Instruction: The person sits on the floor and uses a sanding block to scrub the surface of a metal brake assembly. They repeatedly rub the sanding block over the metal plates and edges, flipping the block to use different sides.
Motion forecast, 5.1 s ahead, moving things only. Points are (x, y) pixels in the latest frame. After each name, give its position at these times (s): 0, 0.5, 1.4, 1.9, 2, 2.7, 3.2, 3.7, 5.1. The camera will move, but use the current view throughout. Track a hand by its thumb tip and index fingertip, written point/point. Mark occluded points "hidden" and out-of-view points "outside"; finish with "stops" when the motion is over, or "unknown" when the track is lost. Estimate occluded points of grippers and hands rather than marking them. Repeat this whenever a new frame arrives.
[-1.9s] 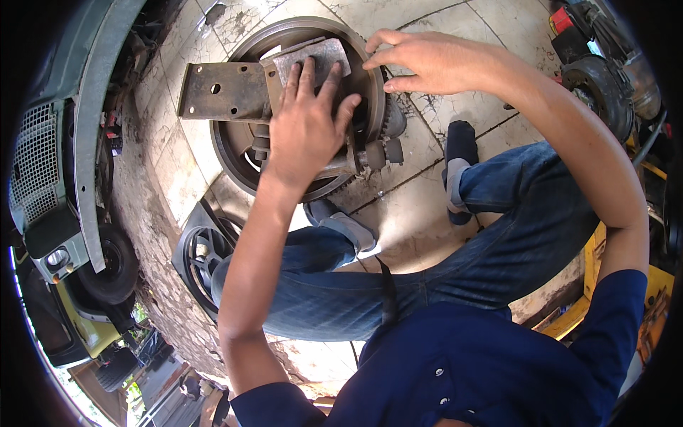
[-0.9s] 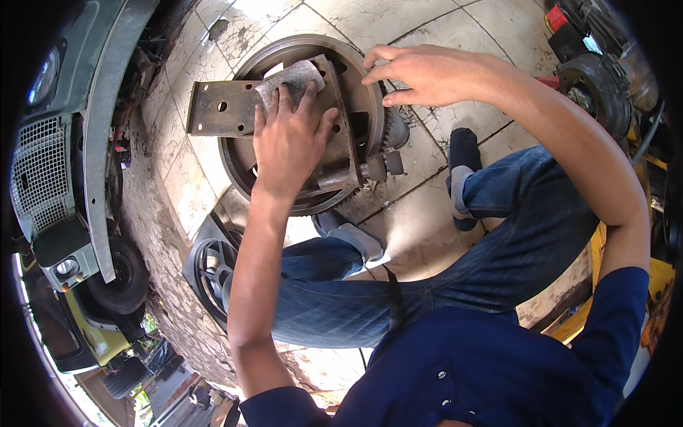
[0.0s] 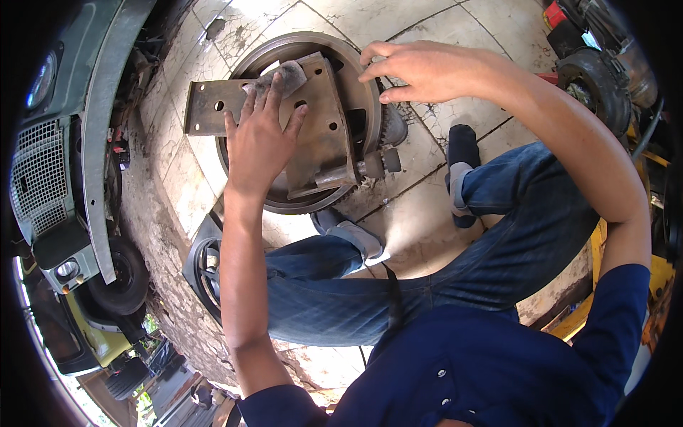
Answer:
red-backed grey sandpaper: (275, 82) (276, 84) (290, 96) (294, 103) (288, 99) (290, 98) (286, 94) (292, 93) (308, 95)
left hand: (307, 112)/(281, 78) (308, 118)/(286, 85) (291, 115)/(295, 101) (286, 122)/(295, 108) (291, 121)/(298, 109) (295, 116)/(291, 107) (289, 113)/(286, 105) (292, 112)/(291, 104) (306, 107)/(300, 96)
right hand: (385, 97)/(367, 78) (386, 98)/(367, 78) (385, 100)/(367, 79) (385, 98)/(368, 79) (384, 97)/(367, 78) (383, 96)/(365, 78) (383, 95)/(366, 77) (385, 92)/(367, 77) (390, 179)/(374, 148)

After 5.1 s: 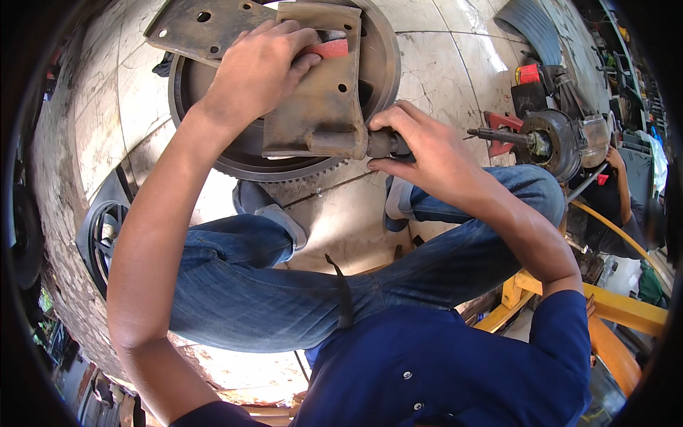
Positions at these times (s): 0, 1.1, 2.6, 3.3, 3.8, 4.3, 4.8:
red-backed grey sandpaper: (320, 45) (348, 92) (320, 51) (317, 42) (387, 92) (380, 101) (375, 112)
left hand: (312, 57)/(308, 42) (332, 102)/(338, 86) (309, 64)/(307, 54) (298, 60)/(301, 43) (349, 100)/(367, 86) (368, 112)/(371, 77) (360, 93)/(359, 84)
right hand: (379, 164)/(377, 127) (382, 162)/(377, 129) (371, 163)/(375, 130) (371, 162)/(374, 130) (393, 84)/(387, 58) (397, 97)/(391, 86) (400, 105)/(397, 89)

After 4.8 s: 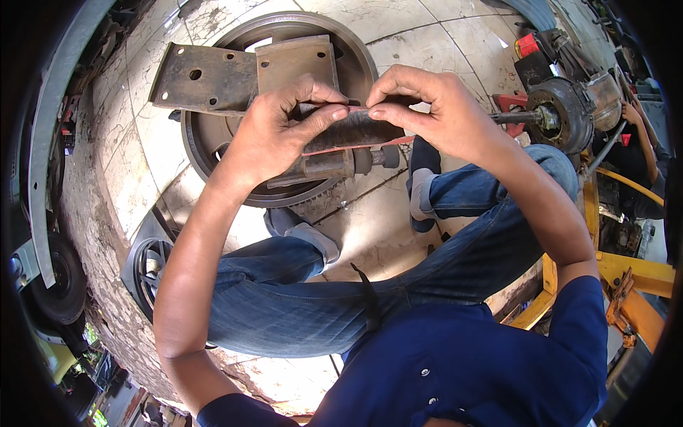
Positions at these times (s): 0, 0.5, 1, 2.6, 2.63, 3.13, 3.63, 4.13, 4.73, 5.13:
red-backed grey sandpaper: (356, 129) (358, 127) (360, 128) (351, 139) (352, 139) (349, 118) (351, 117) (362, 75) (354, 82) (350, 92)
left hand: (340, 115)/(339, 106) (342, 123)/(347, 111) (341, 120)/(345, 105) (332, 138)/(341, 120) (333, 139)/(342, 121) (331, 126)/(334, 110) (328, 132)/(330, 108) (310, 110)/(313, 48) (371, 147)/(396, 112) (380, 174)/(403, 150)
right hand: (375, 118)/(370, 104) (379, 111)/(367, 102) (383, 112)/(369, 101) (368, 131)/(375, 118) (367, 131)/(376, 119) (364, 135)/(362, 108) (359, 133)/(360, 106) (371, 93)/(363, 79) (371, 123)/(355, 109) (379, 134)/(364, 113)

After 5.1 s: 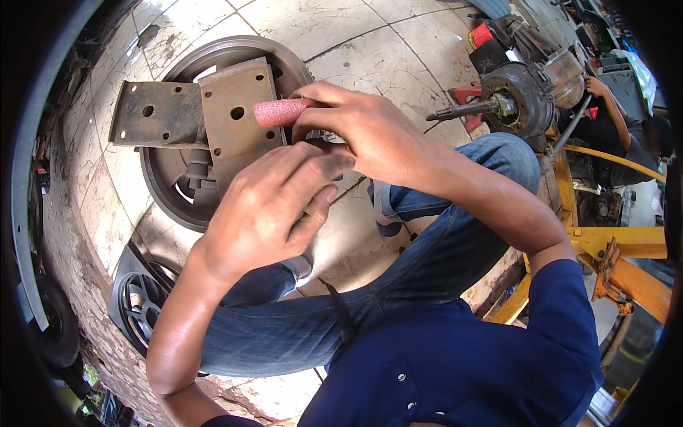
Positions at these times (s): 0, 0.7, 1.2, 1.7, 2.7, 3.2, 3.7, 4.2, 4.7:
red-backed grey sandpaper: (286, 112) (294, 138) (285, 143) (285, 132) (296, 100) (298, 98) (305, 101) (251, 105) (252, 113)
left hand: (320, 190)/(337, 164) (335, 226)/(357, 203) (342, 233)/(359, 205) (343, 235)/(357, 213) (344, 228)/(346, 217) (317, 184)/(330, 173) (193, 119)/(228, 86) (210, 119)/(217, 94) (221, 123)/(220, 97)
right hand: (319, 150)/(301, 131) (328, 173)/(312, 154) (334, 177)/(310, 157) (329, 167)/(321, 149) (324, 135)/(313, 122) (327, 131)/(310, 116) (316, 122)/(284, 83) (278, 117)/(252, 100) (270, 129)/(255, 111)

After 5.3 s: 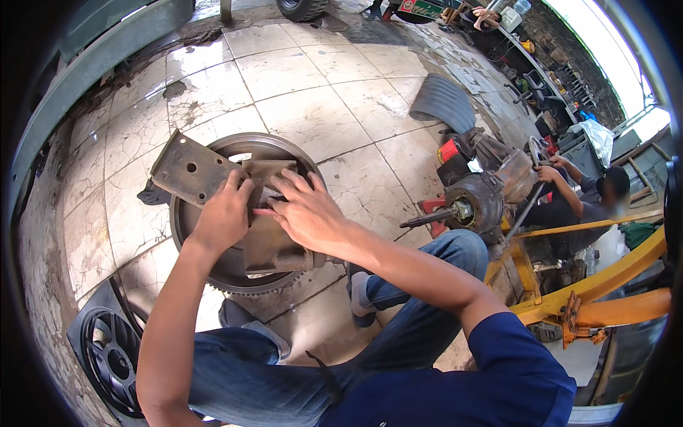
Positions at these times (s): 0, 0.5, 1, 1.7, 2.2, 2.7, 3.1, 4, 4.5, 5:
left hand: (243, 208)/(250, 180) (238, 204)/(249, 181) (242, 206)/(253, 183) (249, 207)/(254, 182) (250, 207)/(255, 178) (217, 183)/(226, 154) (226, 201)/(245, 172) (235, 202)/(245, 169) stops

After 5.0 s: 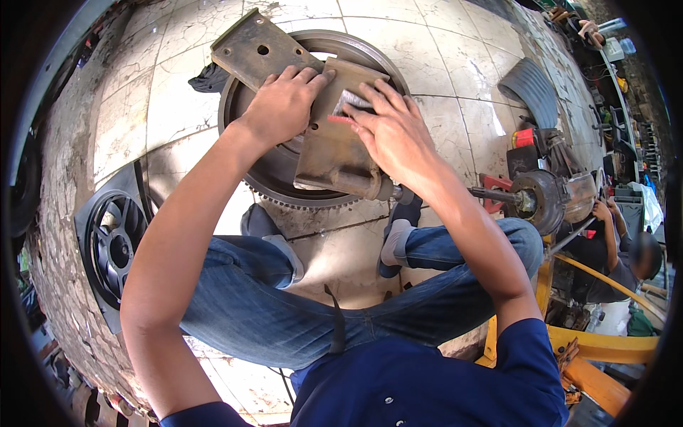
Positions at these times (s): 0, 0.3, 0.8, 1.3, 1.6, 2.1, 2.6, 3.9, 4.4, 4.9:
red-backed grey sandpaper: (350, 108) (350, 105) (376, 99) (396, 118) (373, 83) (356, 107) (353, 94) (362, 132) (361, 129) (355, 104)
left hand: (305, 101)/(329, 69) (306, 100)/(327, 69) (308, 101)/(325, 67) (370, 123)/(374, 98) (351, 89)/(345, 72) (326, 129)/(348, 113) (318, 111)/(349, 97) (347, 150)/(356, 137) (345, 146)/(354, 136) (337, 116)/(346, 106)
right hand: (359, 127)/(350, 107) (357, 126)/(350, 105) (382, 119)/(375, 104) (399, 131)/(397, 115) (417, 118)/(424, 79) (400, 180)/(393, 154) (392, 201)/(389, 170) (393, 204)/(387, 169) (395, 202)/(403, 171) (379, 205)/(385, 173)

